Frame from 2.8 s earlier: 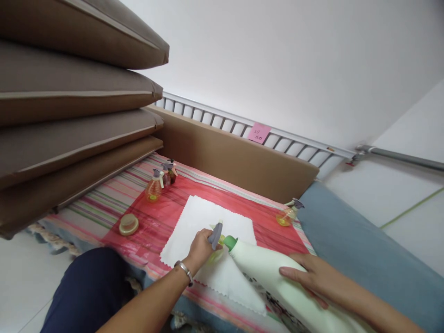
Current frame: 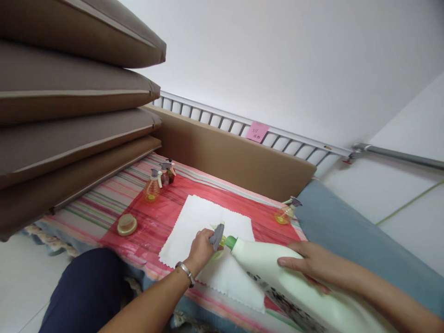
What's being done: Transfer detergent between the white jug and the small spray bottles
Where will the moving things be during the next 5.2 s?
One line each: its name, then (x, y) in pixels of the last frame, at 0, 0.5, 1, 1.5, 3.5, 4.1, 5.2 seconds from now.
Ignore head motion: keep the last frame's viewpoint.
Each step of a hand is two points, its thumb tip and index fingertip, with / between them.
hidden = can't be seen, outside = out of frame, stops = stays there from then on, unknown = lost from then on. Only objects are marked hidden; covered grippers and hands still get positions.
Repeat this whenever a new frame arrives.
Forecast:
white detergent jug: (291, 281) (292, 281) (293, 281) (294, 281) (295, 281) (294, 285) (246, 217)

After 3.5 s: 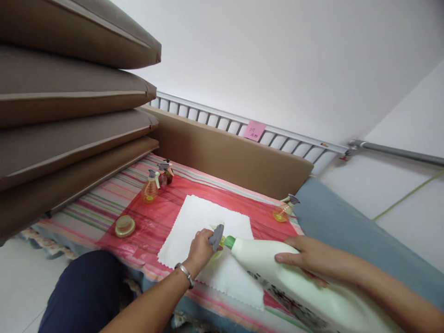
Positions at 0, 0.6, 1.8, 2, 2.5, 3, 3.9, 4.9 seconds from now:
white detergent jug: (291, 277) (290, 281) (243, 216) (239, 211) stops
grey trigger spray head: (217, 236) (216, 235) (209, 234) (208, 234) (209, 232) (209, 231) (261, 215) (220, 225)
left hand: (221, 249)/(217, 242) (219, 247)/(215, 242) (215, 242)/(213, 237) (215, 242)/(212, 237) (217, 241)/(213, 234) (218, 240)/(214, 235) (215, 243)/(211, 234) (215, 242)/(210, 233)

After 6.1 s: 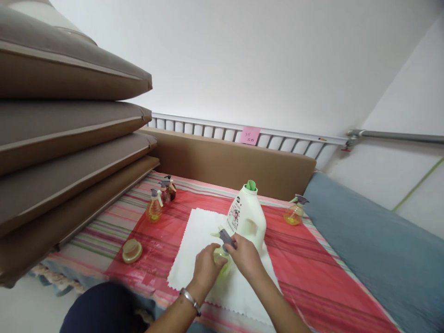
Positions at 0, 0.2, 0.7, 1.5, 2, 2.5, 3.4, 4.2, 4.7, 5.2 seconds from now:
yellow spray bottle: (222, 265) (224, 265) (222, 265) (217, 258) (224, 250) (231, 257) (219, 287) (213, 285) (210, 285) (209, 282)
grey trigger spray head: (227, 239) (225, 239) (220, 240) (211, 231) (209, 221) (197, 211) (187, 218) (186, 218) (182, 220) (178, 223)
left hand: (225, 258)/(222, 246) (228, 254)/(229, 244) (224, 251)/(224, 243) (218, 239)/(217, 235) (221, 233)/(220, 227) (209, 226)/(208, 214) (200, 234)/(206, 229) (199, 236)/(204, 234) (199, 235)/(201, 230) (194, 233)/(197, 232)
right hand: (226, 241)/(230, 246) (225, 242)/(228, 245) (217, 275)/(224, 251) (211, 274)/(222, 246) (217, 265)/(231, 240) (247, 262)/(242, 240) (237, 270)/(208, 264) (235, 263)/(198, 257) (228, 280)/(195, 276) (221, 300)/(202, 266)

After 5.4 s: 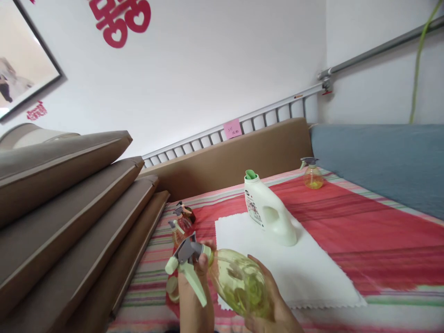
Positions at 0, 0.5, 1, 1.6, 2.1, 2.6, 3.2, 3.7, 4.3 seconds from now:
yellow spray bottle: (240, 284) (240, 286) (241, 291) (241, 284) (241, 282) (240, 288) (244, 295) (241, 293) (248, 283)
grey trigger spray head: (186, 253) (187, 248) (191, 248) (189, 253) (188, 255) (195, 247) (203, 238) (200, 239) (219, 224)
left hand: (207, 250)/(208, 246) (210, 252)/(205, 256) (206, 250)/(204, 248) (211, 251)/(208, 259) (203, 249)/(201, 248) unknown
right hand: (246, 314)/(250, 258) (259, 307)/(238, 268) (255, 270)/(233, 301) (260, 313)/(244, 263) (246, 313)/(255, 260) (258, 301)/(242, 267) (254, 268)/(228, 285) unknown

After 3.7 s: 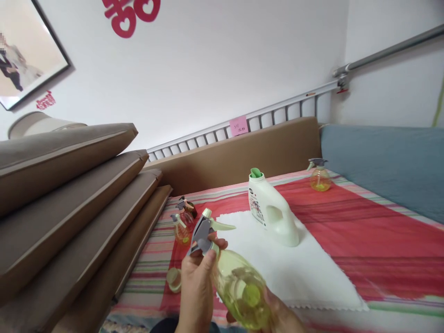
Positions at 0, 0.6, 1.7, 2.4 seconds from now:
yellow spray bottle: (242, 289) (249, 279) (252, 284) (254, 273)
grey trigger spray head: (203, 233) (222, 220) (248, 241) (253, 245)
left hand: (214, 248)/(215, 240) (251, 294)/(238, 247) (265, 296)/(239, 257) (260, 284)/(239, 254)

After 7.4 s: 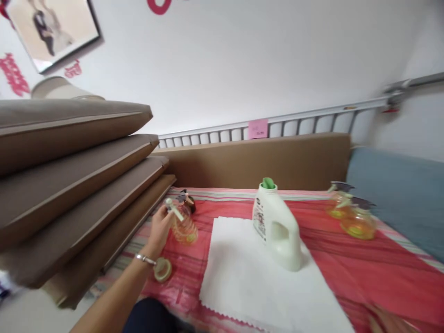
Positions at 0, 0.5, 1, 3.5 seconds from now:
yellow spray bottle: (185, 228) (215, 250) (211, 243) (240, 265)
grey trigger spray head: (172, 207) (200, 216) (196, 218) (202, 231)
left hand: (178, 210)/(176, 207) (204, 215)/(207, 215) (201, 221)/(208, 218) (213, 227)/(219, 231)

